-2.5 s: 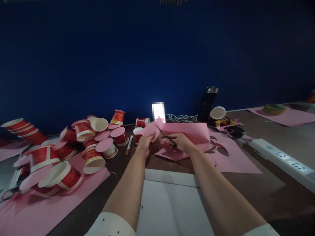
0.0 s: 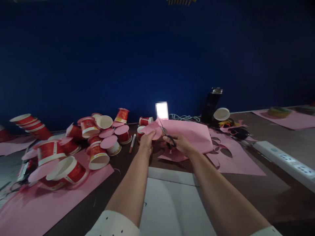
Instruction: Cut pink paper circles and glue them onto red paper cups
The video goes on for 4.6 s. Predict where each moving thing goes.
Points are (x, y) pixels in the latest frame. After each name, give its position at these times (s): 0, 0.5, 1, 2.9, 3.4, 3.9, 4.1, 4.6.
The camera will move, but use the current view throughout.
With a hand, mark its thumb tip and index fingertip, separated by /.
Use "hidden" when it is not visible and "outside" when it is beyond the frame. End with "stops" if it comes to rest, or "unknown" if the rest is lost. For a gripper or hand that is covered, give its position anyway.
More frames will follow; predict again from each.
black-handled scissors: (167, 136) (168, 136) (166, 135) (178, 136) (164, 135) (166, 134) stops
red paper cup with pink paper top: (155, 134) (156, 135) (156, 134) hidden (150, 126) (156, 128) stops
right hand: (164, 138)/(164, 143) (164, 138)/(163, 141) (163, 137)/(161, 138) (175, 127)/(174, 131) (161, 136)/(159, 134) (162, 134)/(160, 132) stops

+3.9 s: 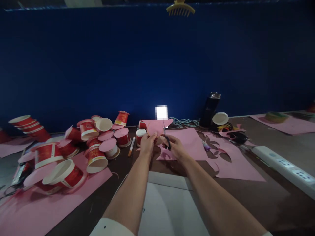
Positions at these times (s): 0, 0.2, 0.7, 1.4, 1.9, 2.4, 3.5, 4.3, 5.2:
left hand: (158, 132)/(156, 133) (158, 132)/(157, 134) (159, 133)/(157, 136) (157, 133)/(156, 135) (157, 132)/(156, 134) (157, 132)/(155, 134) (155, 131)/(153, 133) (157, 132)/(152, 131) (153, 131)/(149, 130)

